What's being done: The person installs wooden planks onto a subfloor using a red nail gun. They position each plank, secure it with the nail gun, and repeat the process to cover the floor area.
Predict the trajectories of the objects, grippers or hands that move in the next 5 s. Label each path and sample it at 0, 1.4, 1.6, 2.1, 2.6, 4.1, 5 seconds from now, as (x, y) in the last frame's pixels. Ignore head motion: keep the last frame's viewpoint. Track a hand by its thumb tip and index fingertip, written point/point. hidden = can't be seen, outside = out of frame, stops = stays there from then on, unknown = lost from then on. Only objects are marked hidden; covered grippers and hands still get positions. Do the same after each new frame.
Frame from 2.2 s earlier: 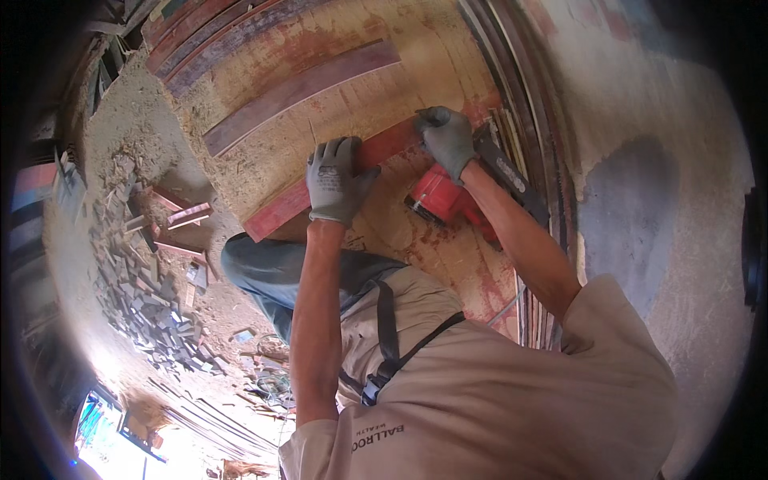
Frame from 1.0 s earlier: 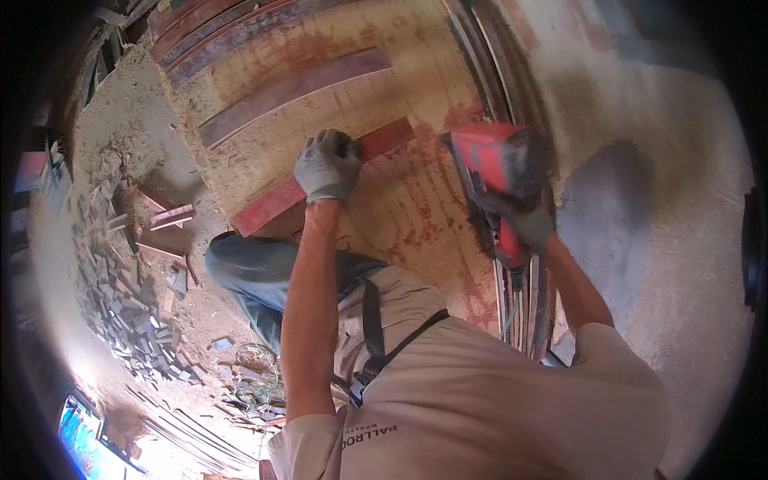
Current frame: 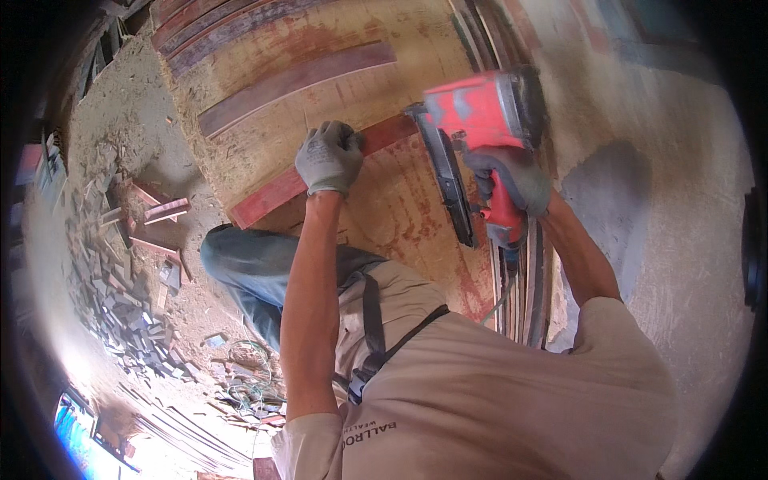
red nail gun: (482, 144) (482, 178) (486, 181) (466, 190) (461, 187) (461, 191) (476, 179)
pair of red wooden planks: (324, 166) (367, 131) (372, 129) (392, 135) (391, 136) (385, 138) (365, 129)
left hand: (354, 135)/(348, 137) (307, 177)/(291, 186) (304, 178)/(291, 191) (320, 186)/(322, 186) (316, 186)/(319, 184) (309, 186)/(308, 184) (285, 184)/(287, 182)
right hand: (473, 158)/(476, 171) (476, 188)/(476, 196) (477, 195)/(477, 205) (457, 206)/(456, 218) (452, 199)/(458, 217) (447, 212)/(444, 192) (456, 198)/(456, 186)

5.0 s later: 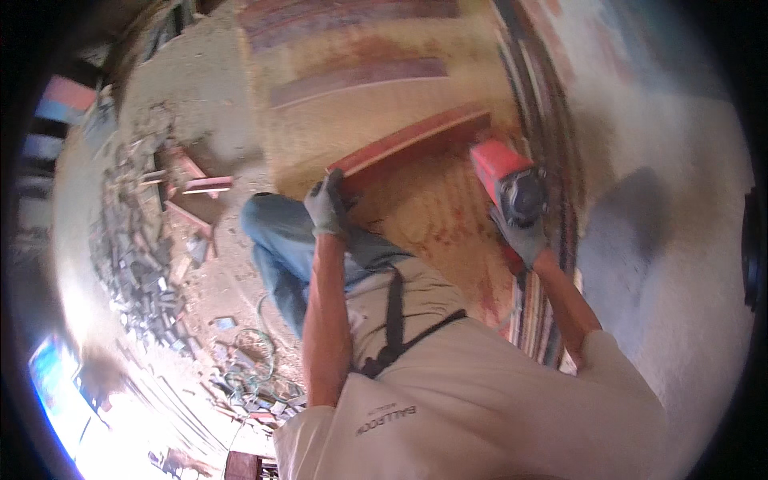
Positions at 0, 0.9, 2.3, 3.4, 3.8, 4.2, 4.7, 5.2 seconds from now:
red nail gun: (506, 192) (461, 218) stops
pair of red wooden planks: (410, 139) (200, 174) stops
pair of purple-brown wooden planks: (358, 77) (345, 87) (395, 150) (385, 158) (384, 152) (381, 150) stops
left hand: (333, 169)/(334, 170) (255, 186)/(238, 179) (292, 162)/(284, 159) (289, 175)/(285, 166) (290, 172)/(285, 163) (298, 176)/(287, 165) (296, 171)/(292, 165) (296, 177)/(289, 175)
right hand: (487, 209)/(488, 199) (433, 81)/(424, 67) (479, 144)/(476, 135) (472, 131)/(467, 125) (469, 145)/(466, 132) (465, 142)/(465, 122) (463, 118)/(456, 124) (453, 120)/(440, 104)

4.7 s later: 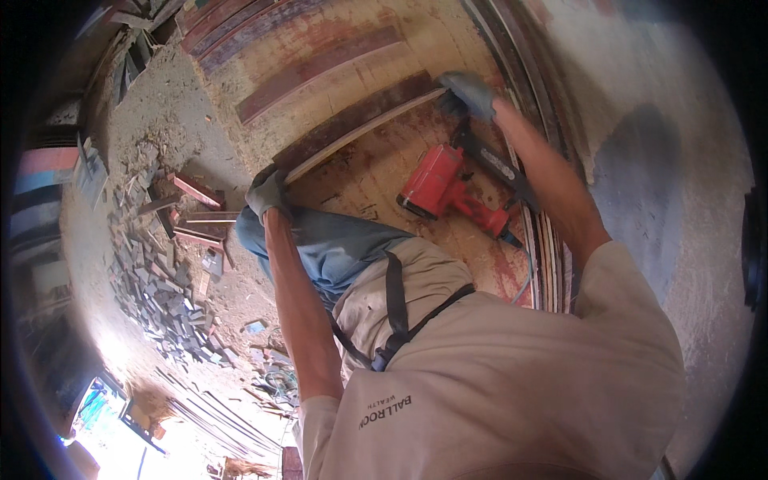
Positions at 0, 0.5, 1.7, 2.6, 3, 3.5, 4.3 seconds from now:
pair of purple-brown wooden planks: (356, 124) (357, 129) (381, 118) (360, 135) (357, 136) (366, 138) (365, 144)
left hand: (282, 170)/(277, 165) (284, 175)/(278, 174) (279, 168)/(276, 174) (281, 175)/(278, 179) (288, 182)/(276, 182) (288, 186)/(278, 187) (289, 195)/(278, 195)
right hand: (441, 81)/(436, 88) (432, 84)/(415, 71) (496, 87)/(490, 82) (435, 94)/(437, 84) (438, 94)/(439, 86) (443, 99)/(443, 89) (444, 101)/(444, 93)

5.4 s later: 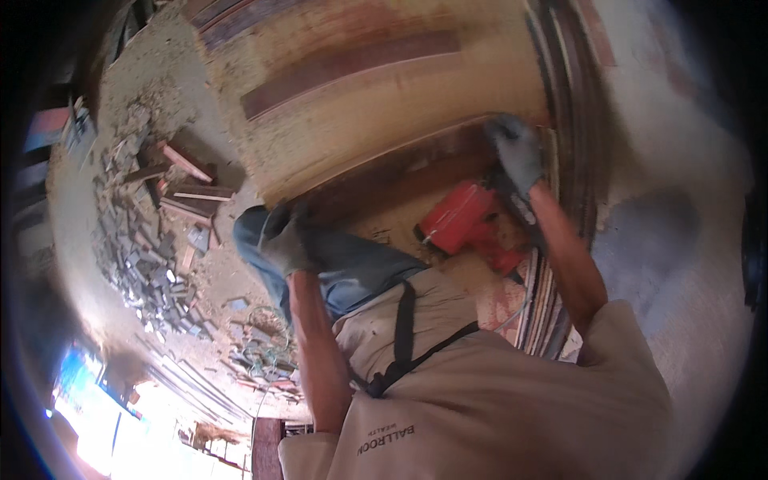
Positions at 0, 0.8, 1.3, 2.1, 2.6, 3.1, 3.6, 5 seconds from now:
red nail gun: (474, 223) (474, 223) (474, 223) (474, 223) (533, 222) (560, 181) (558, 181) (515, 211)
pair of purple-brown wooden planks: (386, 167) (394, 160) (390, 162) (395, 159) (394, 158) (391, 161) (390, 158) (371, 163)
left hand: (301, 202)/(288, 198) (297, 205)/(283, 201) (296, 203)/(280, 198) (385, 154)/(382, 148) (387, 149)/(383, 145) (387, 147)/(383, 143) (388, 146)/(384, 144) (292, 176)/(282, 192)
right hand: (492, 128)/(494, 120) (484, 131)/(485, 120) (480, 126)/(483, 122) (488, 214)/(518, 175) (516, 239)/(522, 222) (544, 199)/(551, 213) (542, 203)/(549, 216) (500, 210)/(506, 223)

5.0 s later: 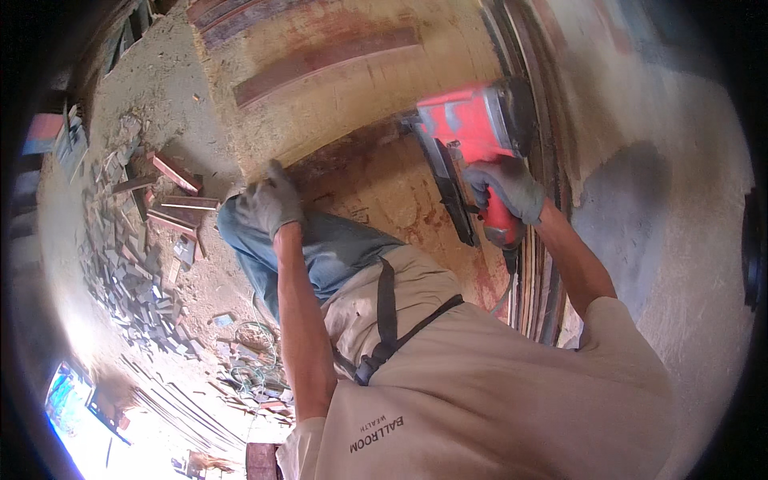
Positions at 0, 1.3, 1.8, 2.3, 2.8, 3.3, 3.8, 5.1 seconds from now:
red nail gun: (478, 150) (462, 173) (442, 182) (464, 187) (454, 200) stops
pair of purple-brown wooden planks: (348, 150) (415, 125) (417, 121) (257, 152) (180, 186) (183, 192) stops
pair of dark red wooden planks: (324, 59) (324, 59) (324, 59) (324, 59) (323, 54) (348, 134) (361, 125) (374, 148)
left hand: (275, 161)/(264, 181) (336, 161)/(340, 156) (337, 158)/(342, 155) (199, 246)/(197, 235) (213, 198)/(202, 191) (268, 153)/(248, 147) (270, 151)/(255, 149) (267, 157)/(265, 162)
right hand: (468, 168)/(476, 180) (456, 198)/(456, 203) (441, 212)/(438, 200) (459, 205)/(470, 177) (403, 43)/(384, 24) (428, 101)/(421, 88) (445, 121)/(450, 105) (477, 129)/(471, 127)

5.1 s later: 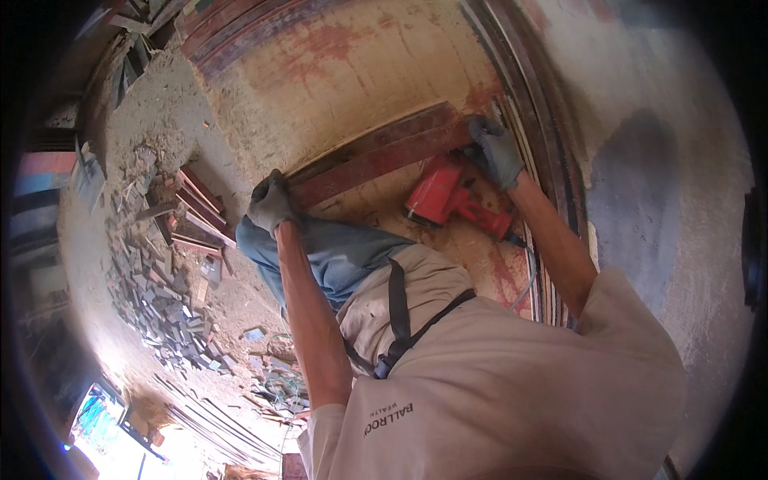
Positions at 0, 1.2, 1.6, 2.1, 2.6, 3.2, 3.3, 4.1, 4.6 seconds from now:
left hand: (277, 173)/(275, 178) (283, 192)/(275, 191) (285, 197)/(277, 198) (284, 199)/(277, 200) (286, 199)/(277, 200) (285, 199)/(273, 199) (303, 173)/(280, 160) (377, 153)/(365, 134) (372, 137)/(368, 135)
right hand: (472, 123)/(468, 121) (444, 110)/(443, 105) (443, 114)/(444, 109) (445, 117)/(446, 112) (443, 113)/(447, 108) (442, 113)/(447, 110) (444, 114)/(449, 110) (436, 112)/(443, 111) (461, 217)/(478, 174)

